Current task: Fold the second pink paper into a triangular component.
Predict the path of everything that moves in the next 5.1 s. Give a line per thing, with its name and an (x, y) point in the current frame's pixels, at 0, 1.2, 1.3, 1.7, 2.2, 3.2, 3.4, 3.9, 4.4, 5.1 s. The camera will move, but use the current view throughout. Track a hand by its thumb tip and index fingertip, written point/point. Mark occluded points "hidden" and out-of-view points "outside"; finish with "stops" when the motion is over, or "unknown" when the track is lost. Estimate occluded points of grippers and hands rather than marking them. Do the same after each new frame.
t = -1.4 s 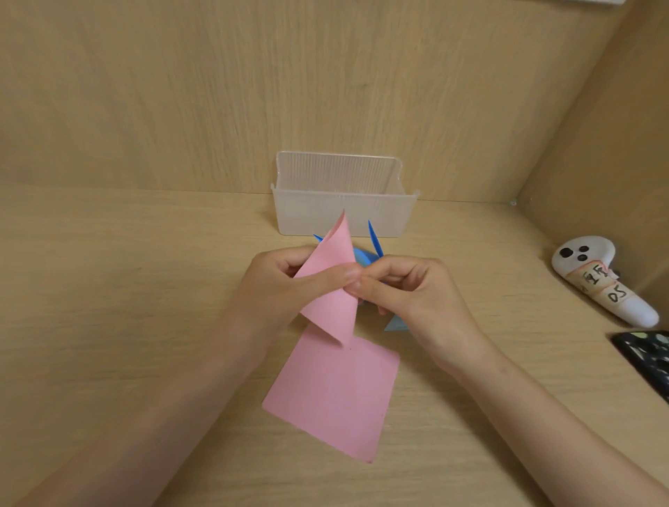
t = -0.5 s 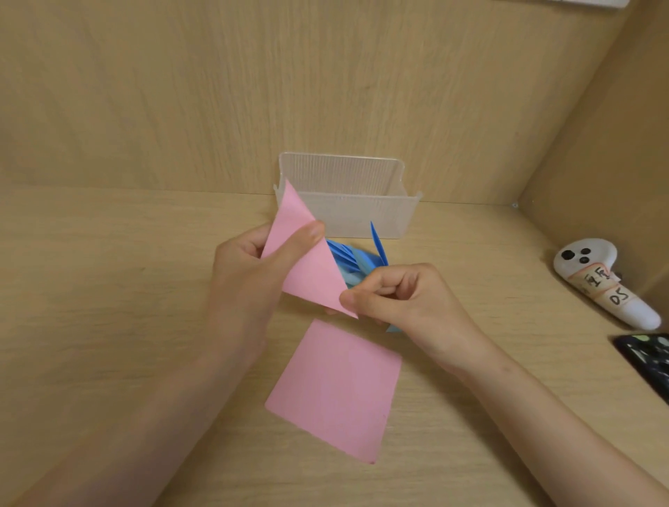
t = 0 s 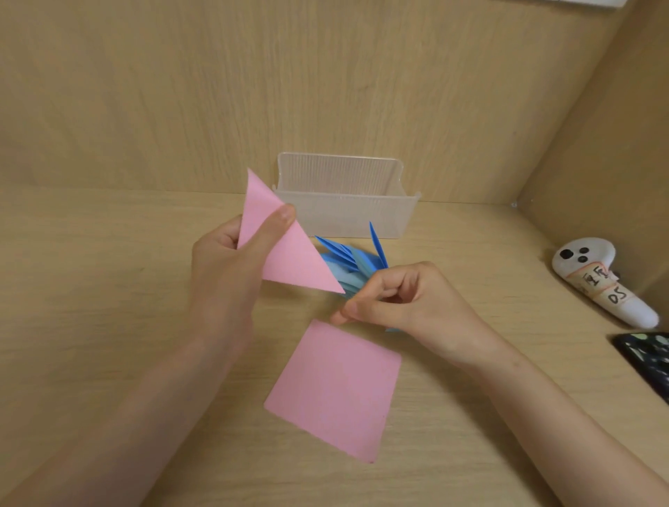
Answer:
pink origami paper: (281, 246) (337, 290) (331, 294) (326, 294) (326, 297) (344, 270) (348, 276) (354, 252) (360, 255) (347, 281)
left hand: (291, 207)/(290, 233) (352, 256)/(355, 258) (344, 248)/(346, 253) (328, 236)/(328, 238) (316, 225)/(320, 230) (328, 248)/(338, 240) (334, 253)/(345, 244) (345, 257)/(352, 249) (353, 262)/(369, 259) (340, 253)/(337, 226)
right hand: (346, 309)/(346, 318) (351, 279)/(356, 284) (349, 281)/(355, 287) (346, 283)/(353, 288) (344, 287)/(351, 291) (372, 265)/(355, 248) (366, 283)/(354, 269) (371, 277)/(369, 274) (372, 257)/(378, 253) (361, 275)/(363, 265)

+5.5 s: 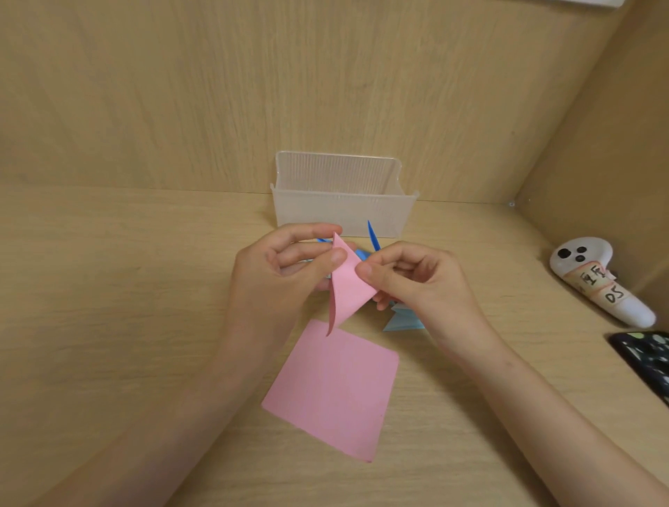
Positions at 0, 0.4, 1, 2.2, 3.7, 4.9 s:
pink origami paper: (348, 284) (349, 289) (343, 272) (353, 274) (364, 278) (350, 298)
left hand: (342, 252)/(342, 229) (334, 243)/(341, 235) (319, 229)/(324, 228) (350, 261)/(352, 253) (357, 263)/(359, 258) (354, 261)/(361, 260)
right hand: (359, 270)/(363, 275) (356, 273)/(363, 278) (360, 269)/(352, 268) (365, 267)/(369, 255) (387, 256)/(382, 255) (356, 279)/(356, 281)

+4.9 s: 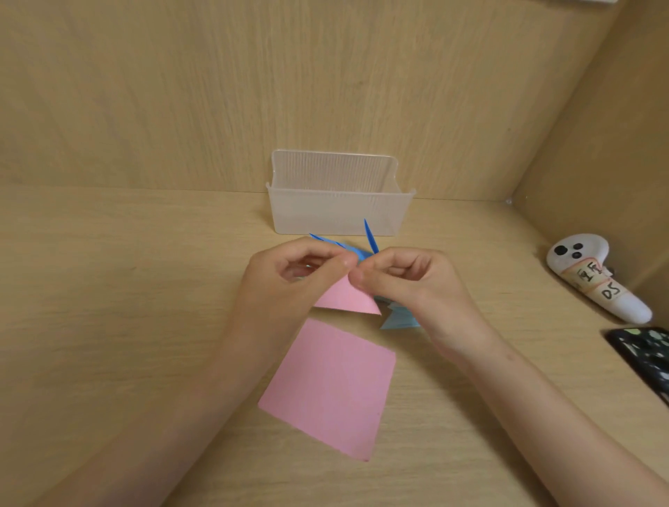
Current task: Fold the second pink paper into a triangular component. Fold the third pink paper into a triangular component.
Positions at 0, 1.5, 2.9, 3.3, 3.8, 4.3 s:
pink origami paper: (346, 297) (340, 292) (356, 248) (381, 243) (373, 261) (376, 260)
left hand: (350, 259)/(356, 258) (338, 253)/(341, 257) (321, 230)/(341, 236) (346, 361)/(346, 299) (354, 362)/(351, 320) (348, 355)/(347, 328)
right hand: (352, 277)/(352, 279) (351, 267)/(357, 272) (377, 250)/(379, 228) (407, 243)/(403, 233) (399, 251)/(387, 249) (388, 246)/(373, 245)

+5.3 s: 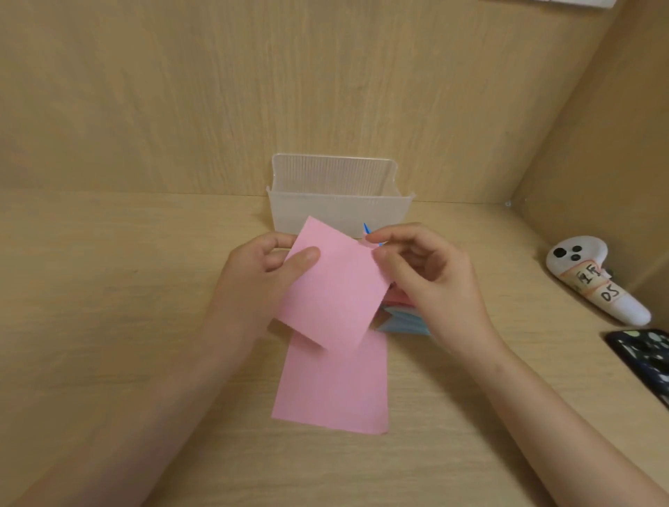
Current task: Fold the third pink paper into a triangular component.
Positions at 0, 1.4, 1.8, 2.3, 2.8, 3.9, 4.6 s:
pink origami paper: (332, 285) (360, 280) (348, 290) (349, 290) (349, 291) (347, 284) (345, 261)
left hand: (316, 250)/(316, 249) (344, 264)/(357, 273) (344, 261)/(351, 244) (346, 259)/(353, 249) (348, 261)/(353, 249) (342, 253)/(343, 245) (321, 237)/(322, 232)
right hand: (380, 251)/(368, 241) (367, 255)/(373, 266) (360, 263)/(360, 274) (360, 263)/(363, 273) (360, 262)/(364, 273) (368, 254)/(364, 263) (350, 271)/(345, 278)

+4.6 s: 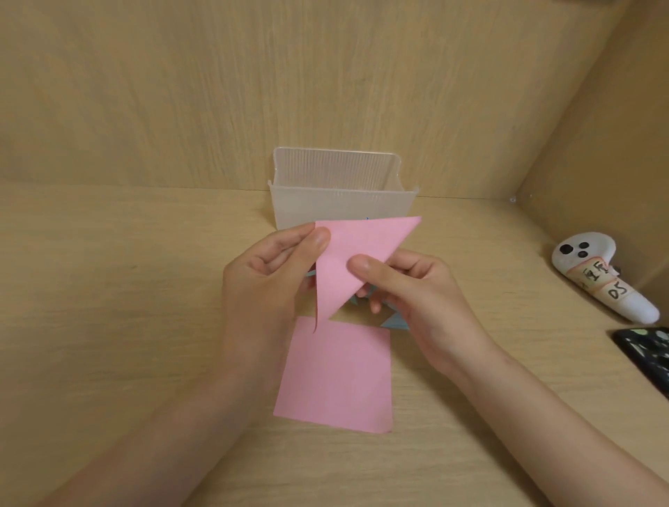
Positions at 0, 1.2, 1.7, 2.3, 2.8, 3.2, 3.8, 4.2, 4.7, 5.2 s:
pink origami paper: (350, 256) (340, 268) (333, 279) (318, 261) (303, 253) (293, 243) (319, 259) (336, 280) (332, 287) (329, 289)
left hand: (325, 232)/(326, 227) (346, 258)/(341, 259) (353, 265)/(347, 271) (334, 240)/(329, 253) (314, 225)/(312, 237) (301, 217)/(300, 232) (330, 236)/(330, 247) (352, 259)/(354, 262) (351, 261)/(350, 263) (335, 244)/(337, 257)
right hand: (354, 267)/(350, 274) (353, 273)/(363, 287) (347, 284)/(349, 299) (343, 291)/(343, 302) (344, 307)/(346, 319) (357, 319)/(352, 330) (351, 284)/(349, 280) (350, 276)/(358, 282) stops

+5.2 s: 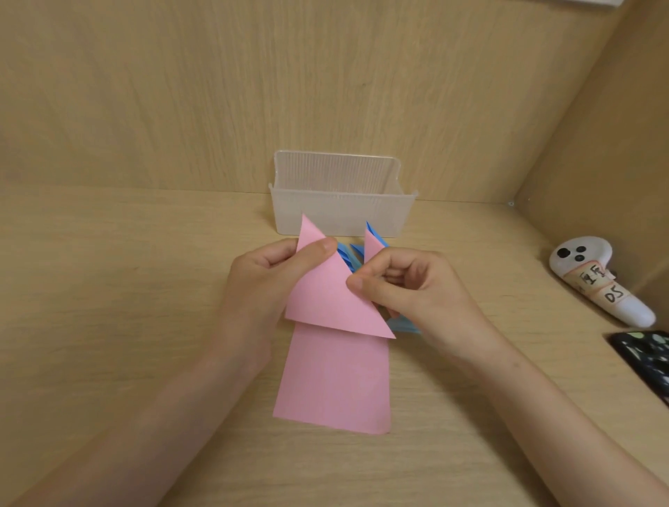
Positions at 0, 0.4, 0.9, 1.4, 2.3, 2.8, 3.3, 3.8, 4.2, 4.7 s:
pink origami paper: (328, 291) (328, 296) (336, 279) (339, 258) (359, 252) (344, 278) (345, 283) (347, 286) (342, 273) (338, 273)
left hand: (335, 246)/(337, 259) (315, 229)/(320, 233) (272, 203)/(282, 206) (328, 249)/(335, 242) (351, 258)/(367, 264) (334, 245)/(331, 221) (334, 249)/(334, 228) (333, 244)/(332, 233) (318, 233)/(319, 223) (314, 230)/(318, 225)
right hand: (350, 282)/(357, 290) (346, 288)/(355, 294) (357, 275)/(365, 284) (374, 256)/(362, 238) (380, 252)/(373, 253) (360, 272)/(365, 267) (360, 273)/(368, 267) (359, 277)/(368, 272) (359, 262)/(366, 254) (361, 286)/(366, 271)

